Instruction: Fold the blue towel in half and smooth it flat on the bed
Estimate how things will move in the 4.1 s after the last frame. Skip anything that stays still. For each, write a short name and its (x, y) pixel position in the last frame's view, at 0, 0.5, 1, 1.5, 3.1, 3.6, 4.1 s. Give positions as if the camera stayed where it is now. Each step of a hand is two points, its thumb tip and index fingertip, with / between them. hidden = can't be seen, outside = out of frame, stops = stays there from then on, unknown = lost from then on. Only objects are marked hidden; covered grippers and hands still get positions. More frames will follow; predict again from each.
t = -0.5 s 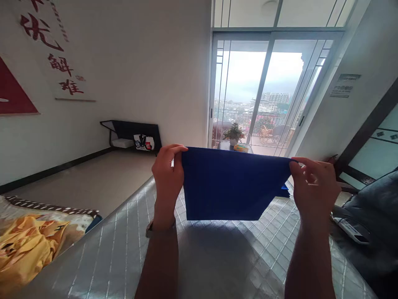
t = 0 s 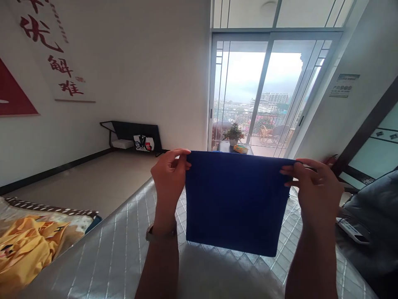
blue towel: (235, 202) (235, 181) (239, 189) (240, 169) hidden hidden (293, 224)
left hand: (186, 152)/(189, 152) (187, 153)/(188, 151) (206, 157)/(204, 142) (211, 157)/(200, 136) unknown
right hand: (295, 161)/(297, 160) (294, 164)/(305, 159) (301, 162)/(313, 158) (291, 159)/(300, 158) unknown

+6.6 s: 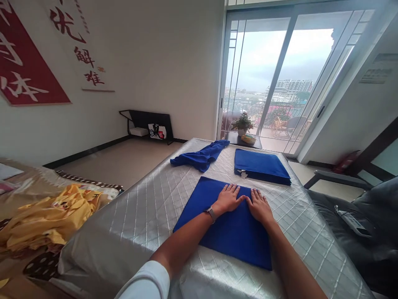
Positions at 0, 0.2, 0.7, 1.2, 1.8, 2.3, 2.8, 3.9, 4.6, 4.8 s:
left hand: (244, 196)/(239, 187) (222, 188)/(219, 180) (209, 183)/(206, 177) (197, 178)/(196, 178) (200, 182)/(197, 182) (199, 182)/(197, 182) (224, 194)/(225, 189) (204, 191)/(199, 182) (251, 234)/(249, 213) (228, 221)/(226, 204)
right hand: (248, 198)/(252, 190) (247, 197)/(251, 189) (252, 198)/(255, 190) (263, 198)/(264, 194) (260, 200)/(263, 205) (248, 204)/(252, 197) (248, 209)/(253, 199) (249, 217)/(254, 206) (249, 230)/(253, 216) (248, 230)/(253, 216)

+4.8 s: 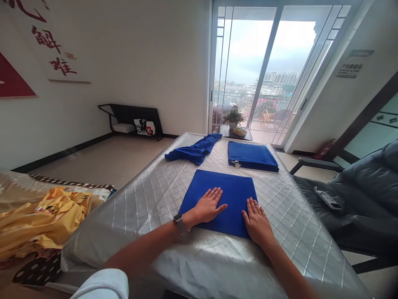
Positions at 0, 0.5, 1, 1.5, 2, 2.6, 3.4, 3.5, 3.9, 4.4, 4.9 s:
right hand: (243, 212)/(247, 200) (244, 215)/(248, 202) (243, 225)/(247, 211) (243, 226)/(247, 211) (243, 226)/(247, 211) (244, 226)/(248, 212) (245, 228)/(250, 214) (246, 229)/(248, 215) (246, 228)/(249, 214) (247, 228)/(251, 215) (248, 216)/(249, 205)

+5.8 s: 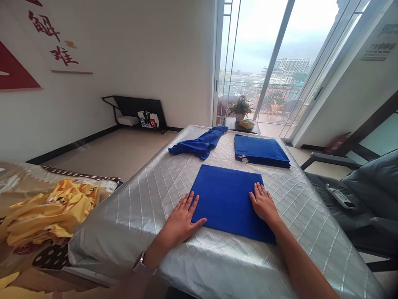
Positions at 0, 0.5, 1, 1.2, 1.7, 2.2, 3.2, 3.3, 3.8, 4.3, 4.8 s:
left hand: (204, 220)/(199, 196) (255, 210)/(251, 192) (232, 190)/(227, 177) (213, 181)/(206, 171) (211, 180)/(204, 171) (211, 181)/(203, 171) (251, 182)/(245, 174) (245, 180)/(238, 172) (217, 172)/(209, 165) stops
right hand: (251, 194)/(255, 185) (252, 195)/(255, 185) (252, 193)/(255, 185) (251, 194)/(255, 185) (250, 181)/(253, 174) stops

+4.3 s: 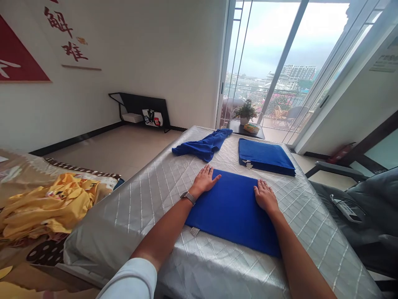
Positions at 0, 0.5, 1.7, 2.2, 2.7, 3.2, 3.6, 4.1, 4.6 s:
left hand: (221, 175)/(213, 167) (220, 175)/(211, 167) (255, 188)/(248, 179) (219, 174)/(212, 167) (219, 175)/(211, 167) unknown

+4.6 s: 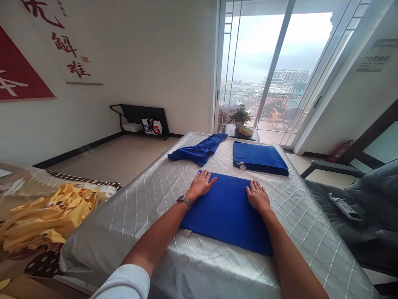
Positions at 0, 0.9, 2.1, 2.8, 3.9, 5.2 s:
left hand: (217, 179)/(211, 172) (213, 178)/(206, 171) (245, 196)/(238, 185) (214, 183)/(207, 175) (214, 183)/(207, 174) (219, 195)/(213, 183)
right hand: (248, 187)/(252, 181) (248, 191)/(253, 184) (248, 191)/(252, 184) (248, 191)/(253, 184) (248, 198)/(252, 190) (248, 199)/(252, 190)

